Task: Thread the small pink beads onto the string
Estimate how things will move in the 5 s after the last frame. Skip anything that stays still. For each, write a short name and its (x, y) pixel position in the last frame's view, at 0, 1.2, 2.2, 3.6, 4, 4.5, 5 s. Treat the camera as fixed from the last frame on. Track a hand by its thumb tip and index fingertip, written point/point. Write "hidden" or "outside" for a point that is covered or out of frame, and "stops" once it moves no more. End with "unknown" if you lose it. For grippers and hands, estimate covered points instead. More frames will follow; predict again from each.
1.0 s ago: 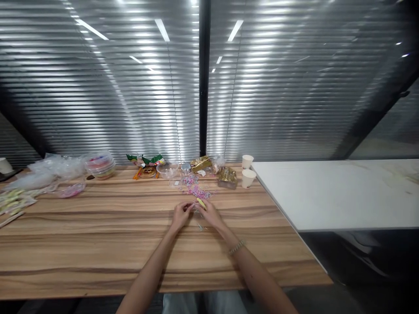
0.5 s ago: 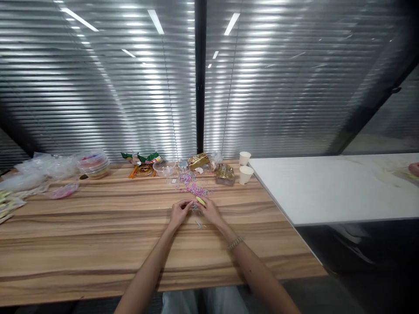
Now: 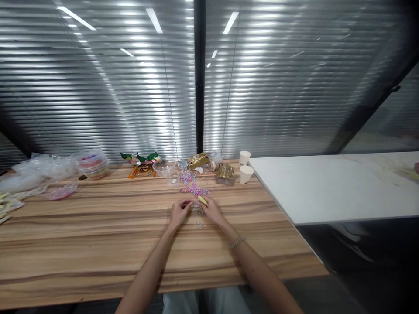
left hand: (193, 202)/(194, 201) (196, 208)/(197, 207) (192, 204)/(194, 207) (194, 204)/(196, 205) (196, 204)/(197, 206) (199, 208)/(198, 210) (199, 205)/(201, 208)

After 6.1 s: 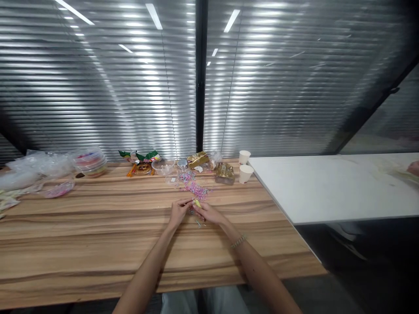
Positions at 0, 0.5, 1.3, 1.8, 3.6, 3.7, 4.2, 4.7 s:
left hand: (193, 202)/(194, 199) (195, 203)/(195, 199) (197, 204)/(199, 204) (193, 201)/(194, 199) (196, 201)/(194, 209) (195, 201)/(194, 208) (192, 199)/(191, 204) (194, 201)/(195, 204)

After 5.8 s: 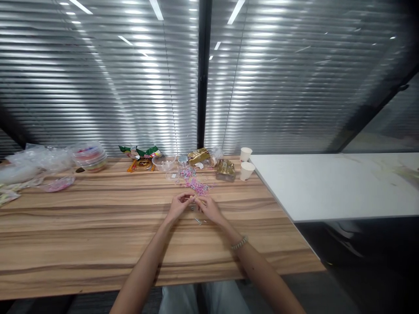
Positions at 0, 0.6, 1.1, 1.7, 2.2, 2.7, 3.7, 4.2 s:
small pale yellow craft piece: (194, 198) (201, 194) (206, 189) (207, 192) (202, 198) stops
left hand: (194, 198)/(194, 195) (198, 203)/(198, 201) (180, 194)/(181, 196) (192, 203)/(193, 202) (194, 203)/(194, 204) (195, 199)/(194, 201) (198, 203)/(197, 205) (196, 200)/(199, 199)
right hand: (195, 200)/(196, 209) (200, 193)/(202, 199) (204, 190)/(204, 197) (204, 193)/(203, 194) (198, 198)/(197, 200) (195, 201)/(195, 201) (198, 198)/(200, 200) (198, 197)/(198, 199)

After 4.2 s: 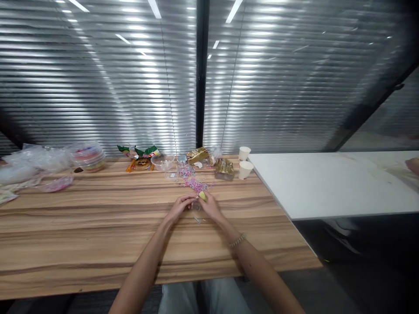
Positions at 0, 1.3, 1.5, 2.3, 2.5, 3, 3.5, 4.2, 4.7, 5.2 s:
small pale yellow craft piece: (202, 196) (194, 199) (194, 198) (199, 194) (197, 193) (195, 196) (191, 202) stops
right hand: (197, 197)/(197, 198) (194, 199)/(194, 207) (195, 197)/(195, 206) (200, 192)/(201, 200) (200, 192)/(200, 201) (198, 194)/(198, 202) (194, 202)/(190, 205) (197, 201)/(193, 202) (194, 201)/(190, 206) (194, 200)/(192, 207)

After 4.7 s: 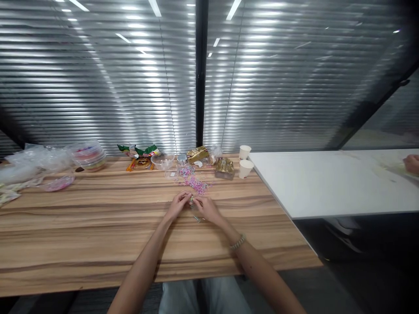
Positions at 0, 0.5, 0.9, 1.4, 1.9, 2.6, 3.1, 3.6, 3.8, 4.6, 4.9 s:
small pale yellow craft piece: (192, 201) (192, 199) (190, 199) (192, 197) stops
left hand: (191, 195)/(193, 197) (191, 196)/(194, 197) (188, 192)/(189, 186) (192, 198)/(193, 192) (193, 199)/(192, 195) (192, 197)/(191, 193) (191, 196)/(190, 192) (190, 195)/(189, 192) (190, 195)/(189, 191) stops
right hand: (194, 200)/(190, 205) (194, 199)/(191, 206) (192, 201)/(191, 208) (194, 196)/(193, 204) (196, 194)/(198, 205) (194, 197)/(193, 195) (197, 194)/(198, 194) (197, 196)/(198, 191) (197, 196)/(197, 193) (199, 193)/(199, 192) (200, 191)/(199, 193)

